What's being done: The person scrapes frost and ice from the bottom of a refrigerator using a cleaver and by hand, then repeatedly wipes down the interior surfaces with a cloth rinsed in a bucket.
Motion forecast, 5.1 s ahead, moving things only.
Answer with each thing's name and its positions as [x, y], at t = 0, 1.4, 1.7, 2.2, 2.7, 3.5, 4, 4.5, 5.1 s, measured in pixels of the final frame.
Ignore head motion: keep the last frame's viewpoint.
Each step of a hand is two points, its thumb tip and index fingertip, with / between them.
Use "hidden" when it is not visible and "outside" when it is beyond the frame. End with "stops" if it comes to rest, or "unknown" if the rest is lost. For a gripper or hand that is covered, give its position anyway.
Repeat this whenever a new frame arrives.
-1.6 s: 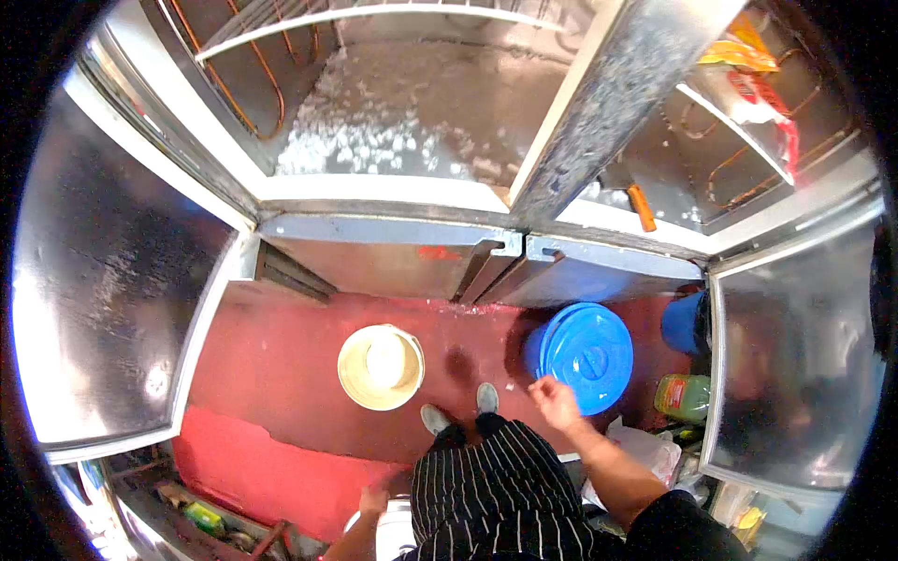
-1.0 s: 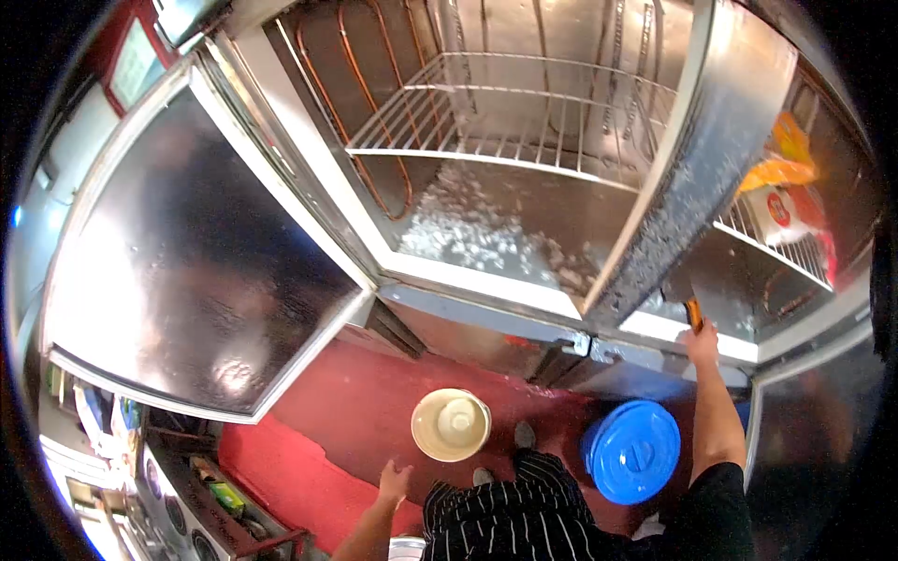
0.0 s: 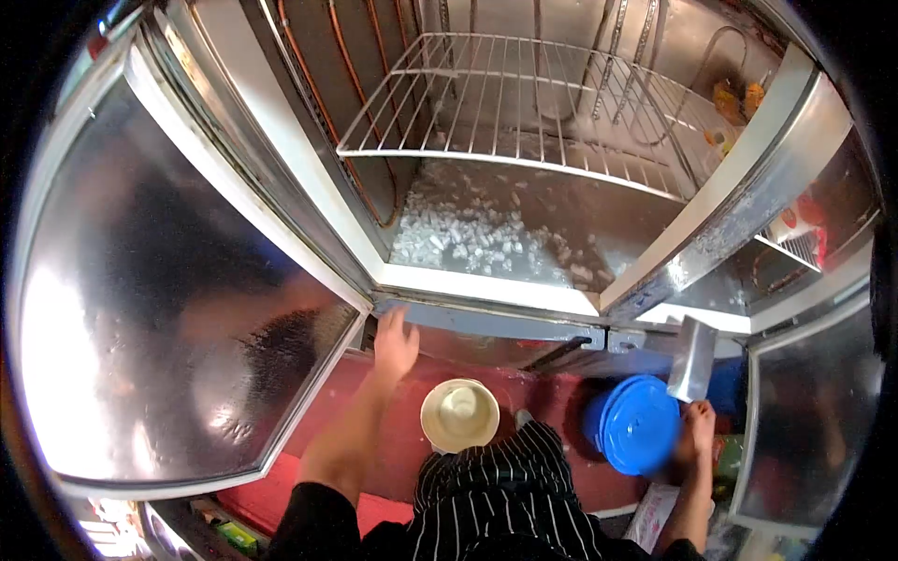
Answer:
cleaver with orange wooden handle: [692, 367] [533, 226] [491, 225] [459, 220] [432, 226] [438, 214] [480, 269] [488, 396] [477, 427]
left hand: [413, 329]/[407, 308] [414, 262]/[406, 240] [416, 264]/[408, 241] [416, 263]/[409, 242] [416, 262]/[408, 247] [414, 262]/[408, 251] stops
right hand: [689, 404]/[690, 408] [542, 233]/[552, 231] [497, 235]/[511, 232] [457, 229]/[472, 229] [433, 228]/[446, 233] [448, 213]/[459, 223] [500, 295]/[508, 301] [512, 427]/[522, 420] [496, 439]/[507, 439]

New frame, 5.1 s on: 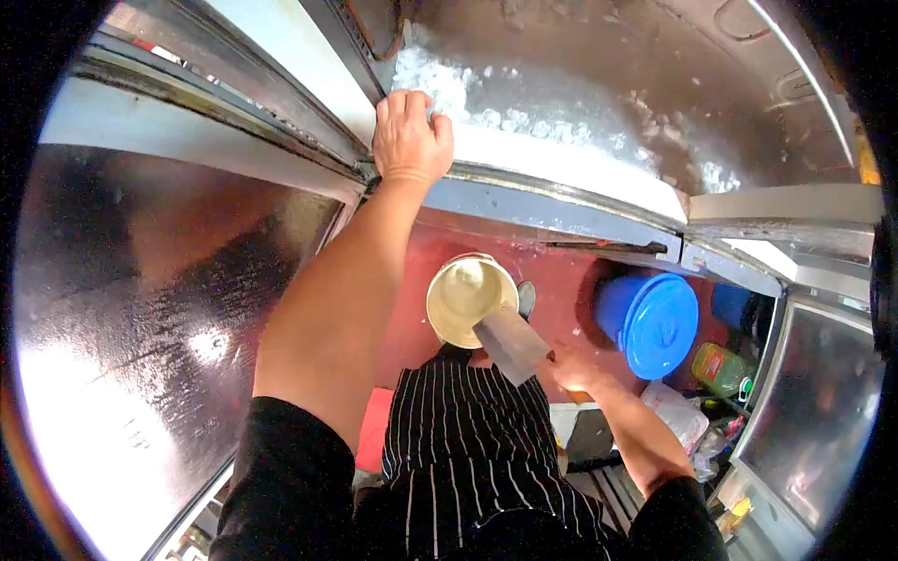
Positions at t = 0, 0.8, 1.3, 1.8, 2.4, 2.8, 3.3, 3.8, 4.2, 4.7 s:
cleaver with orange wooden handle: [519, 349] [665, 59] [570, 13] outside [445, 9] [451, 14] [509, 4] [573, 105] [556, 308] [540, 331]
right hand: [541, 363]/[549, 359] [667, 74]/[668, 86] [579, 27]/[587, 36] [491, 4]/[503, 14] outside/[469, 4] outside/[479, 6] [523, 17]/[531, 22] [605, 148]/[614, 156] [590, 346]/[596, 345] [564, 366]/[575, 356]

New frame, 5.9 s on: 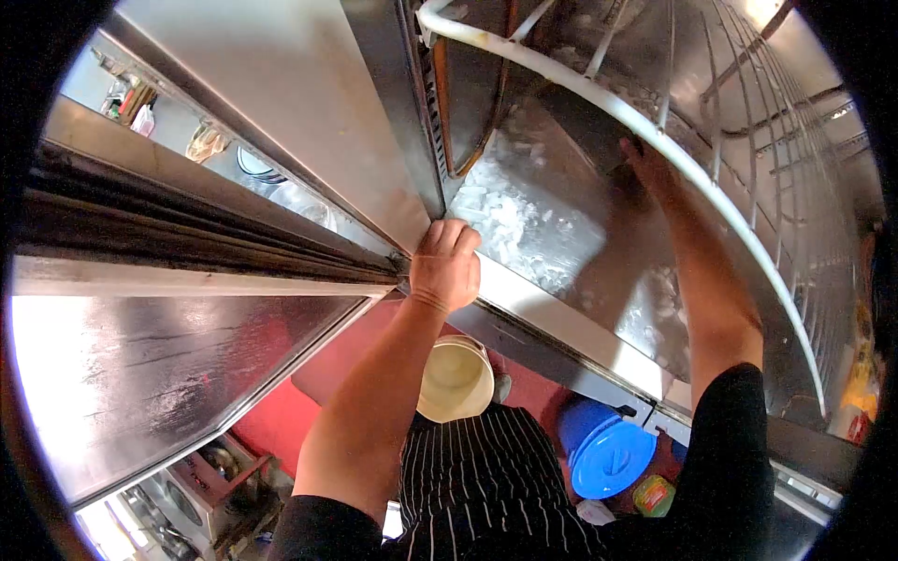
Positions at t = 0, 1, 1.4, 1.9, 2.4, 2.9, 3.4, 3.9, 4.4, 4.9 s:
cleaver with orange wooden handle: [592, 137] [550, 215] [546, 226] [568, 230] [564, 348] [487, 423] [517, 427] [667, 235] [718, 191] [633, 115]
left hand: [472, 255]/[476, 241] [499, 257]/[482, 203] [508, 259]/[489, 202] [534, 255]/[518, 193] [535, 363]/[528, 297] [462, 440]/[457, 400] [430, 383]/[430, 359] [504, 243]/[501, 222] stops
right hand: [627, 141]/[638, 134] [565, 226]/[580, 210] [560, 233]/[576, 231] [588, 229]/[602, 214] [593, 356]/[610, 343] [512, 442]/[528, 432] [540, 468]/[552, 461] [679, 271]/[680, 277] [732, 217]/[740, 212] [667, 151]/[669, 139]

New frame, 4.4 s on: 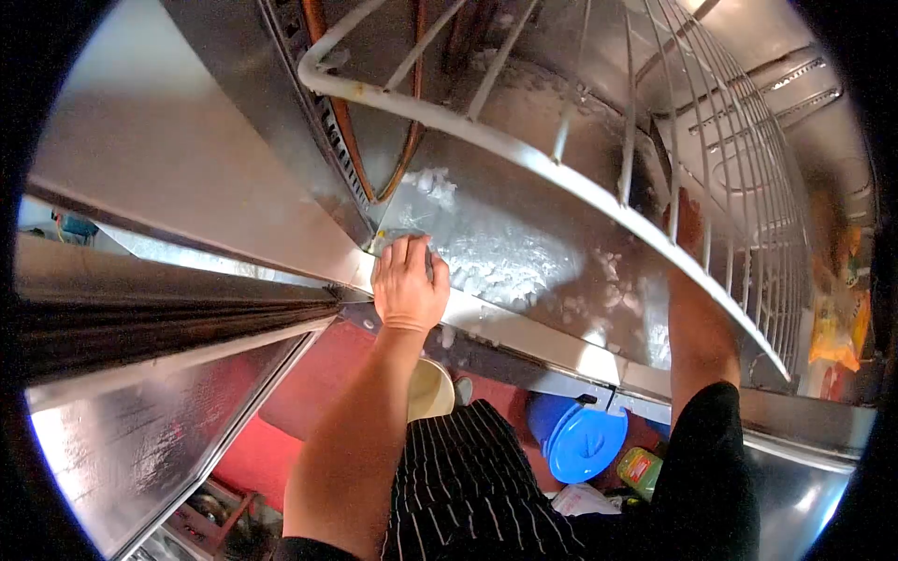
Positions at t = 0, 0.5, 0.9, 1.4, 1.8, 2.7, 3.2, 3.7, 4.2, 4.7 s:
cleaver with orange wooden handle: [654, 175] [561, 110] [519, 94] [495, 152] [486, 206] [627, 259] [508, 150] [470, 207] [458, 225] [470, 241]
left hand: [433, 256]/[426, 239] [432, 257]/[426, 242] [433, 257]/[425, 240] [430, 255]/[406, 214] [431, 250]/[403, 209] [436, 250]/[420, 220] [435, 249]/[414, 213] [439, 248]/[413, 211] [440, 247]/[417, 213] [445, 249]/[427, 218]
right hand: [671, 199]/[679, 193] [598, 143]/[600, 130] [555, 114]/[551, 99] [544, 181]/[534, 161] [547, 258]/[532, 230] [634, 273]/[632, 280] [547, 179]/[554, 168] [501, 220]/[512, 207] [489, 252]/[500, 238] [496, 258]/[503, 239]

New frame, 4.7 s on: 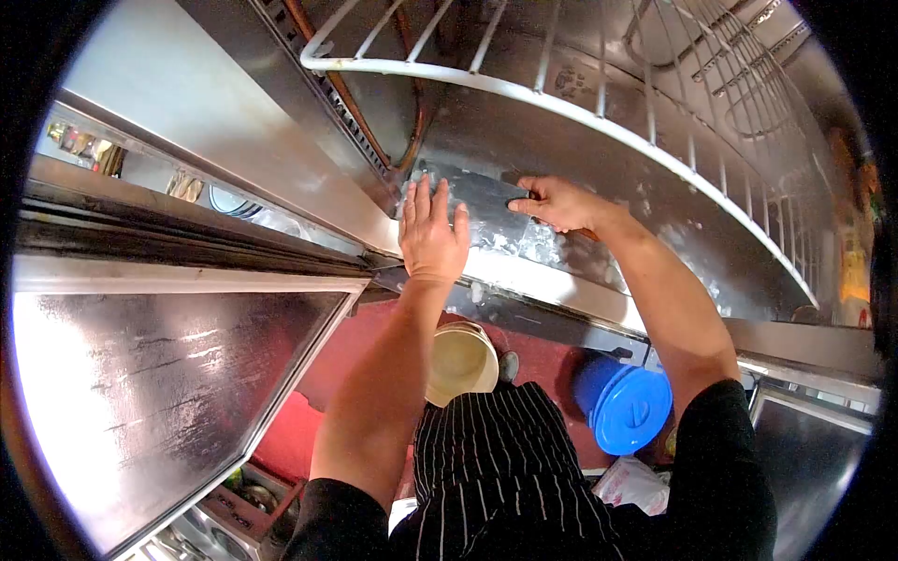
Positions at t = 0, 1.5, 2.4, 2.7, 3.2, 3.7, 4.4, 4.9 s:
cleaver with orange wooden handle: [484, 198] [516, 340] [584, 333] [626, 296] [650, 362] [632, 399] [632, 389] [627, 407]
small white chunk of ice: hidden hidden hidden hidden hidden hidden [831, 276] [561, 403]
left hand: [460, 206]/[441, 181] [398, 403]/[391, 386] [370, 394]/[362, 377] [379, 398]/[372, 384] [693, 432]/[725, 405] [839, 326]/[843, 299] [829, 298]/[837, 269] [571, 403]/[574, 388]
right hand: [509, 208]/[516, 194] [538, 422]/[542, 417] [617, 447]/[625, 436] [671, 509]/[688, 496] [673, 502]/[684, 494] [663, 481]/[668, 474] [654, 466]/[654, 466] [640, 478]/[640, 476]

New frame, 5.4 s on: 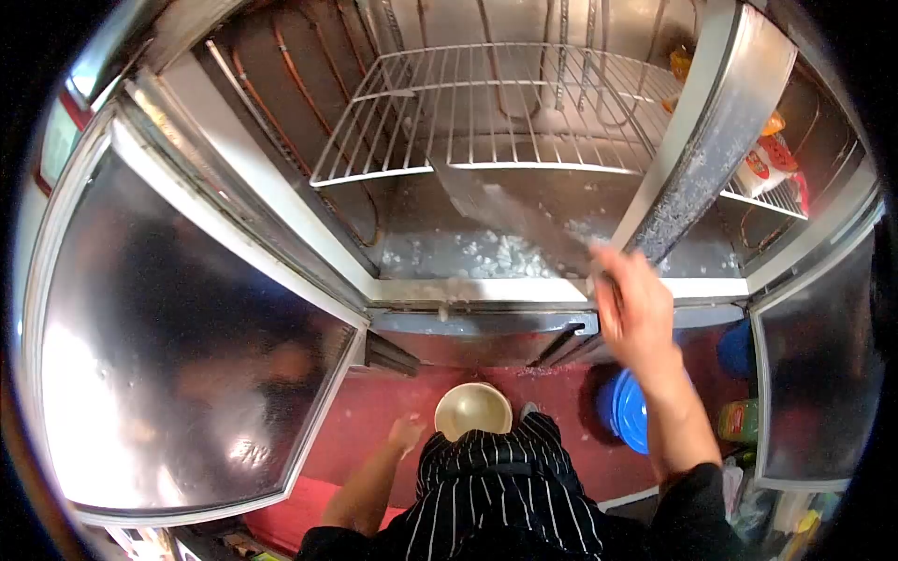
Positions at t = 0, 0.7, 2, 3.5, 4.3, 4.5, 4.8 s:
cleaver with orange wooden handle: [526, 227] [470, 99] [514, 114] stops
left hand: [426, 425]/[421, 416] [402, 483]/[400, 480] [416, 438]/[414, 434] [467, 430]/[463, 409] [409, 483]/[409, 479] [410, 476]/[412, 470] [405, 472]/[403, 459]
right hand: [598, 283]/[595, 248] [520, 119]/[521, 101] [582, 503]/[580, 507] [584, 436]/[588, 424] [439, 292]/[440, 272] [423, 294]/[418, 277] [412, 303]/[403, 286]

